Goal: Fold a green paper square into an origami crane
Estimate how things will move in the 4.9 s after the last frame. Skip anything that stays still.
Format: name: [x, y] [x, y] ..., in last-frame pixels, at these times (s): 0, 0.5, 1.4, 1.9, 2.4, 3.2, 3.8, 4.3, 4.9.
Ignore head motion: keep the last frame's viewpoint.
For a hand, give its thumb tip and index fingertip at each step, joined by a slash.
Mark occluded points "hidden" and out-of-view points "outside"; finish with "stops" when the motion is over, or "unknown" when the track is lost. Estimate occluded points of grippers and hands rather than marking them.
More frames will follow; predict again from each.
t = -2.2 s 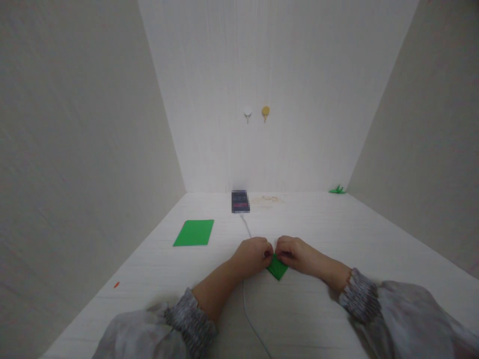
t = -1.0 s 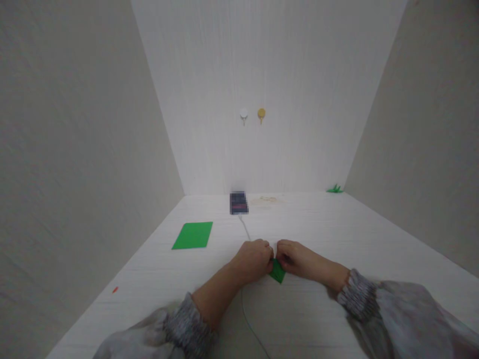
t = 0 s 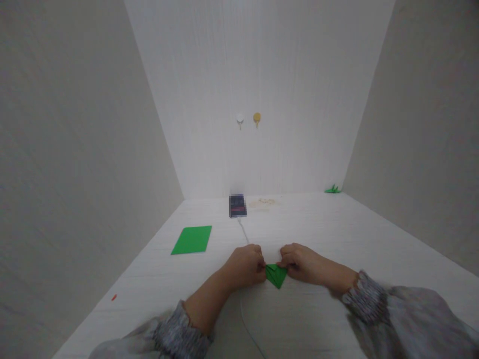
left hand: [264, 272]/[263, 273] [270, 270]/[271, 266] [274, 271]/[274, 266] [273, 272]/[273, 270] [268, 272]/[273, 274] [273, 274]/[271, 276] [270, 274]/[268, 276] [268, 270]/[263, 275] [268, 271]/[263, 276]
right hand: [292, 268]/[286, 275] [289, 269]/[277, 269] [284, 268]/[281, 272] [288, 272]/[279, 275] [289, 273]/[279, 277] [289, 268]/[286, 273] [281, 270]/[274, 270] [285, 268]/[282, 274] [285, 270]/[283, 274]

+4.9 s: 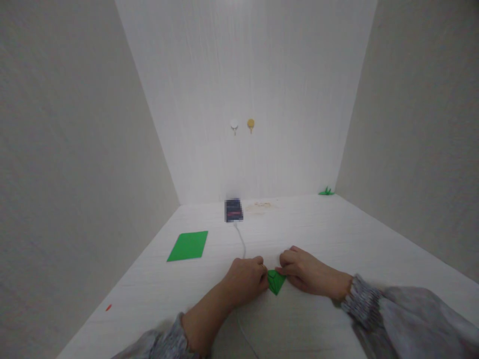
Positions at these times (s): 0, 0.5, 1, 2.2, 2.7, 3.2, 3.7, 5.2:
folded green origami paper: [276, 281] [278, 281] [273, 259] [273, 249] [270, 242] [270, 243] stops
left hand: [268, 277]/[263, 281] [274, 280]/[270, 269] [274, 260]/[263, 260] [273, 260]/[264, 238] [269, 243]/[264, 240] [267, 241]/[259, 237] [268, 242]/[262, 236] [276, 262]/[268, 246]
right hand: [284, 275]/[282, 279] [277, 269]/[278, 274] [270, 243]/[272, 252] [277, 243]/[281, 238] [271, 252]/[274, 228] [276, 244]/[276, 235] [275, 245]/[275, 239] [272, 251]/[271, 251]

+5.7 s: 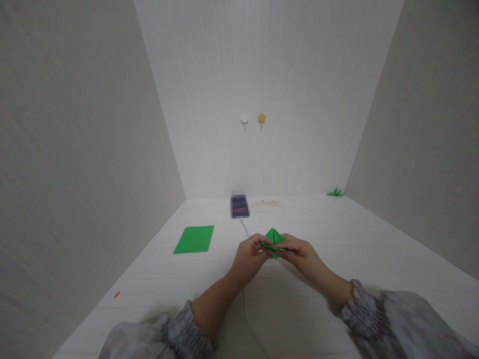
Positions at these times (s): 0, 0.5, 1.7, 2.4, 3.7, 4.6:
folded green origami paper: [273, 241] [274, 250] [279, 258] [272, 240] [273, 254] [273, 250]
left hand: [276, 253]/[272, 245] [275, 267]/[272, 260] [277, 265]/[271, 253] [270, 244]/[263, 244] [274, 260]/[279, 244] [281, 260]/[271, 235]
right hand: [277, 252]/[270, 251] [277, 258]/[276, 259] [276, 266]/[281, 271] [276, 251]/[273, 251] [280, 255]/[276, 251] [277, 249]/[273, 239]

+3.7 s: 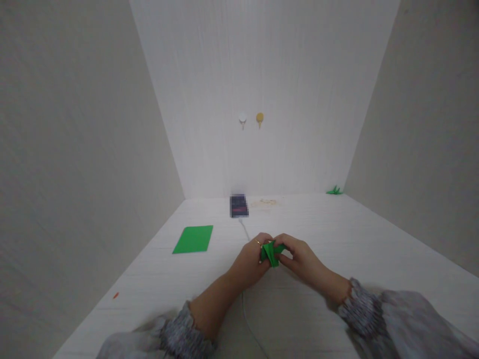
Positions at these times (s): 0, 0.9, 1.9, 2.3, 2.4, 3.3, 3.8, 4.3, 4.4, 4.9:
folded green origami paper: [271, 253] [271, 249] [272, 256] [273, 263] stops
left hand: [272, 259]/[276, 244] [279, 260]/[269, 235] [276, 251]/[273, 243] [269, 248]/[268, 246] [270, 248]/[268, 248] [267, 248]/[269, 242] [266, 245]/[268, 243] [264, 242]/[265, 234] [263, 242]/[265, 233] [274, 248]/[264, 232]
right hand: [278, 255]/[274, 250] [275, 249]/[271, 239] [275, 251]/[277, 249] [273, 258]/[274, 254] [274, 260]/[274, 256] [275, 263]/[271, 259] stops

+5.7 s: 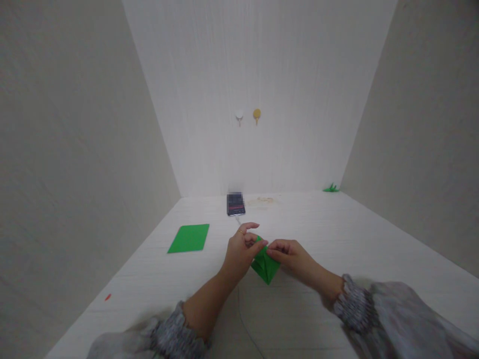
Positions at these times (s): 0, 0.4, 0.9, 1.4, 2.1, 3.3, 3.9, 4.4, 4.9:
folded green origami paper: [266, 261] [265, 259] [265, 259] [265, 265] [266, 261] [265, 243] [267, 248] [265, 245] [266, 249]
left hand: [267, 242]/[259, 227] [268, 243]/[258, 226] [266, 239]/[256, 224] [254, 227]/[247, 218] [263, 237]/[256, 225] [264, 240]/[257, 240] [271, 248]/[268, 243] [265, 241]/[262, 242] [272, 249]/[266, 239]
right hand: [267, 251]/[267, 257] [267, 252]/[263, 252] [267, 251]/[266, 254] [267, 257]/[265, 259] [269, 253]/[267, 250] [278, 235]/[272, 230] [275, 239]/[272, 234] [276, 237]/[272, 242] [274, 242]/[269, 242]

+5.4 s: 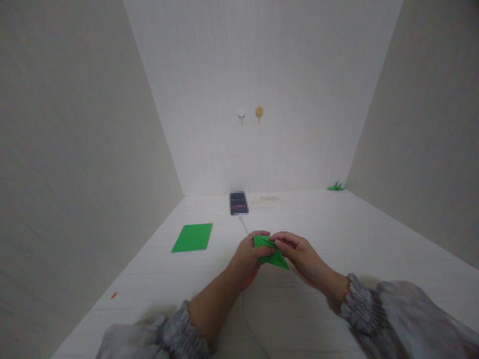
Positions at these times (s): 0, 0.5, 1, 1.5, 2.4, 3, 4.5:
folded green origami paper: [270, 251] [263, 234] [262, 235] [264, 236] [265, 235] [264, 237] [269, 257]
left hand: [276, 249]/[269, 235] [267, 234]/[258, 222] [266, 234]/[256, 217] [269, 236]/[260, 220] [257, 223]/[264, 221] [258, 224]/[261, 228] [275, 254]/[274, 246]

